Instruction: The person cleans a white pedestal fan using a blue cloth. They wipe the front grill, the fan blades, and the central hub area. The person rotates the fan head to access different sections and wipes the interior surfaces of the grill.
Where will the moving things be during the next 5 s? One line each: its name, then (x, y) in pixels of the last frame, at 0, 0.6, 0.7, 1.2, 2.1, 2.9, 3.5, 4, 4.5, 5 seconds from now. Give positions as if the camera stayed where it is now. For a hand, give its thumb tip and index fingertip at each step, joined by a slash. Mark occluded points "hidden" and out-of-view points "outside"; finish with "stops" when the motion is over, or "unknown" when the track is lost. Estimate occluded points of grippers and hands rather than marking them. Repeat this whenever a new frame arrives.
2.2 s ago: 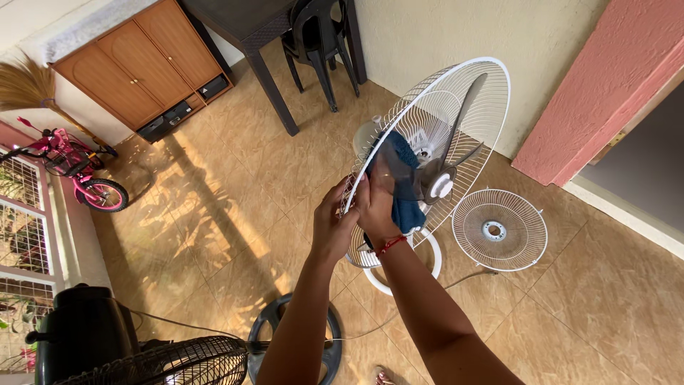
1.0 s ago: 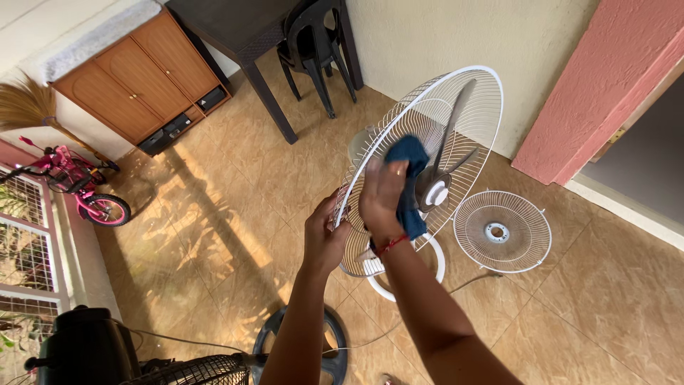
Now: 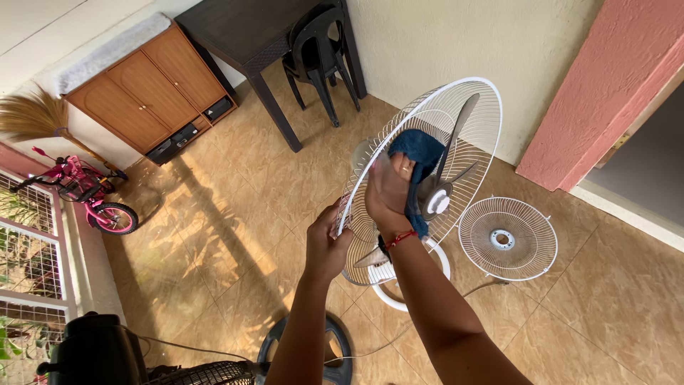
blue cloth: (418, 166) (408, 186) (400, 194) (401, 201) (408, 236) (405, 258) (410, 265) (416, 254) (420, 248) (405, 249)
left hand: (348, 231)/(348, 198) (349, 229)/(351, 199) (361, 223)/(356, 202) (364, 220)/(351, 195) (363, 224)/(351, 198) (369, 232)/(352, 192) (353, 271)/(346, 236) (352, 276)/(353, 245) (351, 277)/(348, 240) (408, 262)/(395, 235)
right hand: (374, 165)/(382, 149) (366, 187)/(378, 170) (362, 203)/(370, 176) (356, 217)/(370, 193) (377, 236)/(388, 216) (376, 270)/(369, 257) (378, 244)/(383, 228) (398, 232)/(392, 222) (401, 220)/(396, 211) (413, 227)/(408, 224)

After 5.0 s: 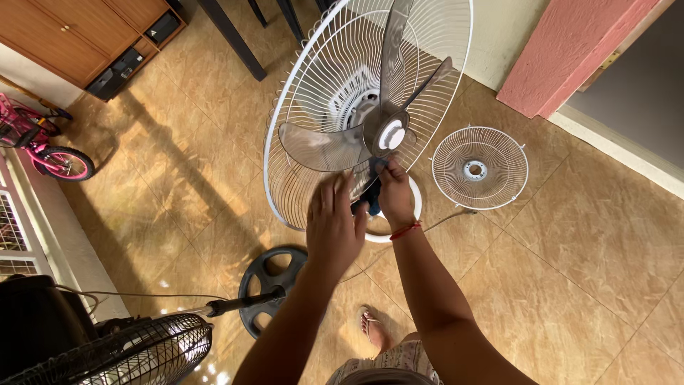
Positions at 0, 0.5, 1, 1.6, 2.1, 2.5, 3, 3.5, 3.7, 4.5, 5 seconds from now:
blue cloth: (371, 190) (384, 190) (394, 178) (402, 181) (395, 175) (408, 173) (418, 145) (387, 150) (394, 161) (387, 205) (385, 147)
left hand: (363, 208)/(347, 180) (351, 177)/(349, 178) (359, 179)/(356, 181) (359, 177)/(356, 179) (359, 178)/(357, 180) (356, 177)/(354, 180) (354, 177)/(349, 181) (354, 179)/(350, 182) (355, 180)/(350, 182) (372, 195)/(347, 178) (348, 123)/(352, 113)
right hand: (379, 166)/(373, 163) (398, 174)/(385, 158) (377, 185)/(379, 169) (390, 188)/(389, 165) (377, 183)/(369, 160) (386, 174)/(379, 151) (393, 167)/(382, 139) (377, 177)/(368, 147) (375, 176)/(367, 145) (396, 183)/(390, 157) (375, 164)/(366, 133)

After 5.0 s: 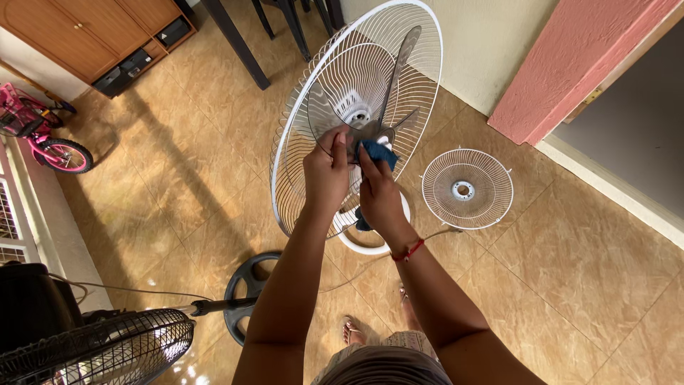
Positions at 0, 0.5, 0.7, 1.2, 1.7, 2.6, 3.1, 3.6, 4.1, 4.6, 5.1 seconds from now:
blue cloth: (376, 163) (380, 160) (387, 170) (386, 206) (376, 175) (379, 172) (380, 189) (445, 158) (401, 119) (408, 85) (415, 98)
white pedestal fan: (358, 126) (361, 125) (364, 129) (354, 136) (358, 128) (362, 133) (354, 133) (346, 143) (353, 143) (352, 133) (361, 136)
left hand: (343, 137)/(348, 129) (345, 135)/(350, 127) (349, 139)/(353, 133) (368, 198)/(353, 209) (342, 134)/(345, 124) (344, 141)/(346, 132) (330, 151)/(332, 141) (328, 196)/(331, 198) (324, 66)/(314, 56) (334, 46)/(324, 54) (350, 64)/(339, 47)
right hand: (365, 177)/(360, 148) (368, 185)/(362, 156) (372, 184)/(367, 151) (386, 190)/(381, 160) (366, 169)/(365, 136) (369, 164)/(370, 132) (382, 168)/(378, 135) (459, 141)/(459, 116) (405, 92)/(403, 82) (377, 129)/(373, 115) (441, 75)/(430, 89)

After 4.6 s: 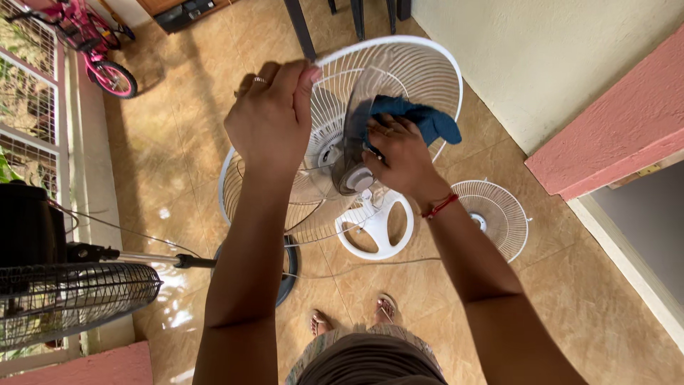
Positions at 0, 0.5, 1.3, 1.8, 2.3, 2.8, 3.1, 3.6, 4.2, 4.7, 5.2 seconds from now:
blue cloth: (417, 120) (424, 133) (480, 208) (480, 152) (448, 190) (462, 178) (462, 184) (422, 198) (420, 198) (440, 194) (427, 204)
white pedestal fan: (342, 152) (351, 157) (351, 157) (381, 170) (399, 191) (399, 194) (399, 183) (396, 178) (402, 173) stops
left hand: (315, 69)/(306, 73) (310, 101)/(298, 80) (473, 202)/(485, 190) (511, 148)/(505, 137) (449, 155)/(436, 146) (486, 160)/(471, 146) (491, 173)/(471, 162) (429, 164)/(404, 167) (429, 176)/(413, 178) (464, 169)/(455, 170) (438, 188)/(414, 194)
right hand: (369, 156)/(371, 139) (458, 119)/(443, 129) (512, 95)/(510, 67) (513, 95)/(481, 94) (525, 137)/(503, 119) (518, 128)/(485, 122) (516, 116)/(485, 112) (510, 125)/(485, 120) (508, 114)/(485, 114) (498, 109)/(478, 110) (502, 108)/(481, 109)

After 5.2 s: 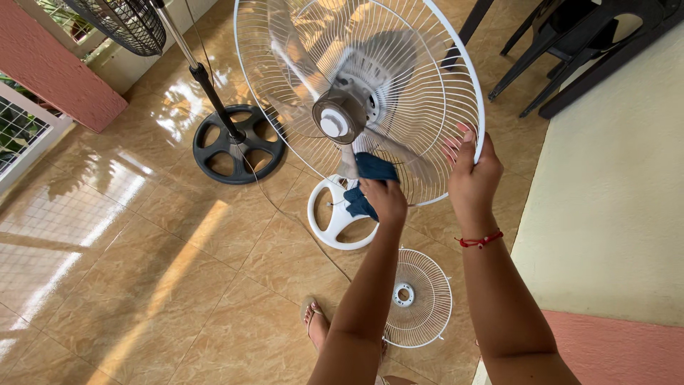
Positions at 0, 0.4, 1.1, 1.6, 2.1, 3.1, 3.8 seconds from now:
blue cloth: (369, 180) (354, 170) (341, 173) (333, 164) (384, 216) (563, 143) (431, 137)
white pedestal fan: (357, 103) (357, 100) (362, 97) (367, 95) (374, 74) (399, 96) (386, 107)
left hand: (387, 178)/(370, 164) (371, 157)/(364, 145) (369, 135)/(364, 127) (354, 155)/(344, 149) (380, 211)/(373, 186) (542, 107)/(482, 64) (521, 121)/(497, 84)
right hand: (468, 136)/(458, 127) (465, 138)/(454, 128) (471, 140)/(463, 131) (482, 147)/(475, 131) (450, 198)/(474, 181) (632, 120)/(576, 92) (475, 112)/(452, 114)

